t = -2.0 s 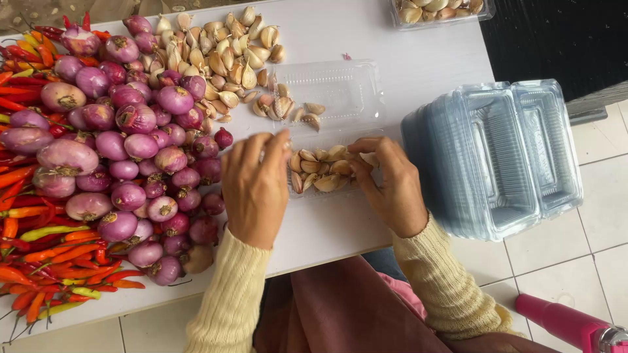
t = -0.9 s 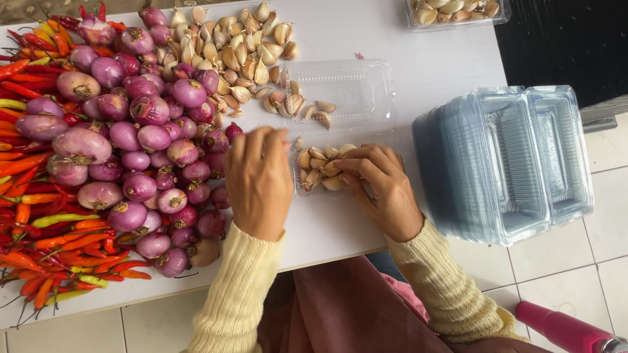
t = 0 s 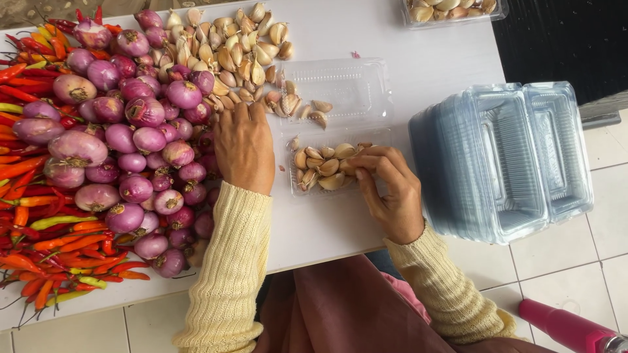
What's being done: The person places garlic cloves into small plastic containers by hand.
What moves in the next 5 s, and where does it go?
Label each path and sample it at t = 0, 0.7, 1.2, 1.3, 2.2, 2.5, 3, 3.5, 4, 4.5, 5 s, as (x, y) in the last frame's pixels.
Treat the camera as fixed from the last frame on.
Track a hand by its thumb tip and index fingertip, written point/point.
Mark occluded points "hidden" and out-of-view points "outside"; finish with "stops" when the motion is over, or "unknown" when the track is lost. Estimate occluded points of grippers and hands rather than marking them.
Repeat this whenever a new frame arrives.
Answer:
clear plastic clamshell container with garlic: (337, 138) (337, 138) (335, 139) (336, 139) (309, 152) (302, 158) (291, 164) (283, 167) (293, 171) (296, 170) (308, 166)
small tan garlic clove: (322, 106) (322, 106) (322, 106) (322, 106) (322, 106) (322, 106) (322, 106) (325, 106) (349, 119) (362, 120) hidden
left hand: (255, 114)/(254, 115) (284, 152)/(296, 142) (317, 176)/(312, 168) (316, 177)/(310, 166) (270, 203)/(280, 185) (260, 211)/(268, 187) (257, 223)/(258, 192) (250, 232)/(250, 201) (253, 226)/(255, 194) (254, 223)/(258, 191) (275, 210)/(272, 182)
right hand: (360, 166)/(351, 159) (383, 162)/(374, 148) (361, 171)/(354, 161) (357, 169)/(352, 161) (370, 163)/(359, 149) (356, 131)/(373, 101) (359, 124)/(344, 108) (327, 125)/(324, 92) (354, 121)/(355, 110) (372, 124)/(362, 110) (321, 189)/(317, 174)

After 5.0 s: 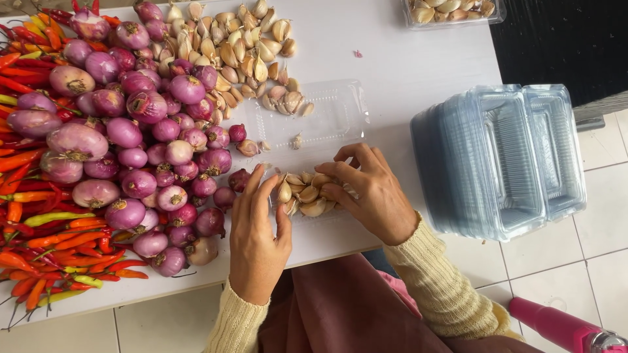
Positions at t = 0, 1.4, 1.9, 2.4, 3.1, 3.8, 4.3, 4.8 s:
clear plastic clamshell container with garlic: (312, 160) (320, 158) (323, 154) (316, 172) (315, 171) (316, 166) (325, 151) (326, 151)
pale garlic clove: hidden hidden hidden hidden hidden (265, 69) (350, 154) (350, 161)
left hand: (278, 204)/(275, 175) (324, 219)/(283, 175) (332, 213)/(292, 176) stops
right hand: (324, 184)/(319, 168) (353, 185)/(345, 170) (333, 149)/(323, 145) (249, 65)/(248, 34) (249, 65)/(240, 45) (266, 74)/(257, 57) (357, 159)/(353, 143) (350, 172)/(347, 167)

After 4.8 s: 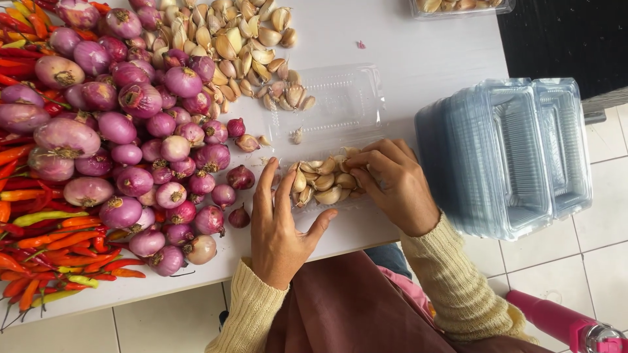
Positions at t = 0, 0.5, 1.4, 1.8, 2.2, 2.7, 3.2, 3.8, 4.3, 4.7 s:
clear plastic clamshell container with garlic: (329, 146) (327, 150) (320, 157) (321, 152) (321, 151) (323, 150) (325, 150) (324, 155) (326, 155) (330, 150)
large cream garlic clove: hidden hidden hidden hidden (270, 18) (270, 18) (276, 28) (272, 17) (324, 178) (321, 182)
left hand: (334, 210)/(292, 171) (334, 209)/(292, 171) (334, 210)/(292, 173) (334, 211)/(293, 172) (334, 210)/(293, 171) (334, 209)/(292, 173) (333, 210)/(293, 172) (335, 211)/(292, 173) (337, 213)/(290, 163) (335, 212)/(315, 173)
right hand: (353, 168)/(351, 163) (326, 106)/(316, 101) (283, 7)/outside (275, 21)/outside (278, 26)/(278, 4) (278, 28)/(278, 10) (263, 35)/(285, 23) (289, 24)/(289, 16) (342, 180)/(337, 170) (371, 173)/(376, 155)

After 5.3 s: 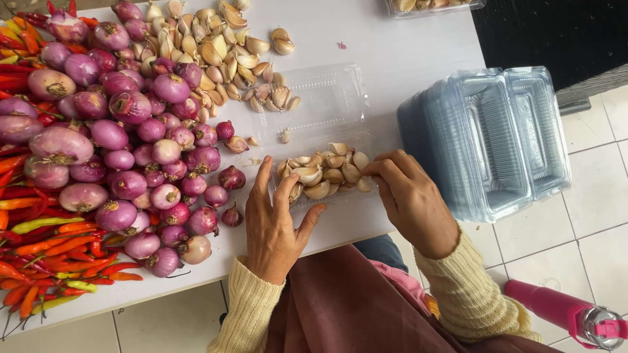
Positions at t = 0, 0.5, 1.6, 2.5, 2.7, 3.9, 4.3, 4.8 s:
clear plastic clamshell container with garlic: (316, 142) (315, 142) (307, 152) (314, 147) (311, 149) (317, 141) stops
pair of garlic cloves: (282, 41) (282, 41) (283, 42) (305, 45) (332, 106) (362, 154) (359, 156) hidden
left hand: (323, 204)/(295, 174) (325, 205)/(298, 173) (322, 206)/(294, 173) (322, 205)/(290, 171) (326, 204)/(291, 171) (328, 207)/(290, 170) (328, 206)/(288, 169) (329, 208)/(274, 162)
right hand: (375, 175)/(367, 177) (356, 185)/(358, 182) (281, 57)/(278, 23) (307, 51)/(304, 28) (331, 122)/(331, 87) (366, 151)/(365, 139) (366, 149)/(355, 135) (370, 127)/(387, 91)

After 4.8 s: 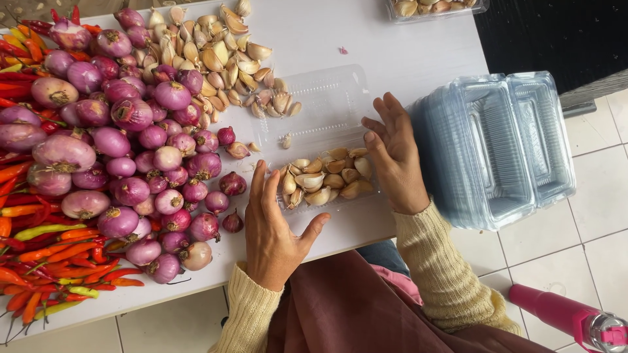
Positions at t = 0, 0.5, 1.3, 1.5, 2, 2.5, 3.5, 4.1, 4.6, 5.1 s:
clear plastic clamshell container with garlic: (318, 146) (325, 174) (324, 177) (333, 176) (473, 18) outside outside outside outside outside
left hand: (330, 214)/(275, 169) (319, 226)/(248, 175) (288, 210)/(274, 193) (285, 214)/(268, 194) (405, 64)/(363, 12) outside outside outside outside outside
right hand: (371, 133)/(388, 97) (374, 188)/(388, 154) (394, 212)/(383, 180) (422, 231)/(403, 187) outside/(596, 36) outside outside outside outside outside

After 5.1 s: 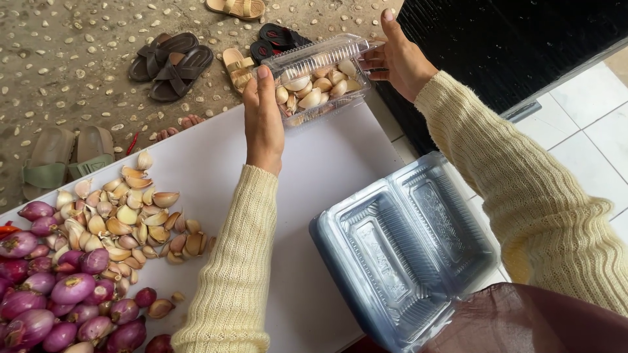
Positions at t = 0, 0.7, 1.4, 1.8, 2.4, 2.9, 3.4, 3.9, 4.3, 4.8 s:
empty clear plastic clamshell container: (411, 247) (411, 247) (411, 247) (411, 240) (416, 254) (403, 269) (412, 266) (415, 260) stops
left hand: (259, 70)/(260, 73) (254, 89)/(247, 83) (372, 346)/(338, 303) outside/(356, 305) outside/(372, 314) outside outside/(411, 351) outside/(412, 345) outside/(403, 344) outside/(399, 344)
right hand: (391, 13)/(379, 21) (410, 62)/(397, 49) (394, 351)/(397, 315) outside/(401, 315) (433, 324)/(426, 325) (430, 352)/outside outside outside/(430, 345) outside/(428, 340) outside/(427, 340)

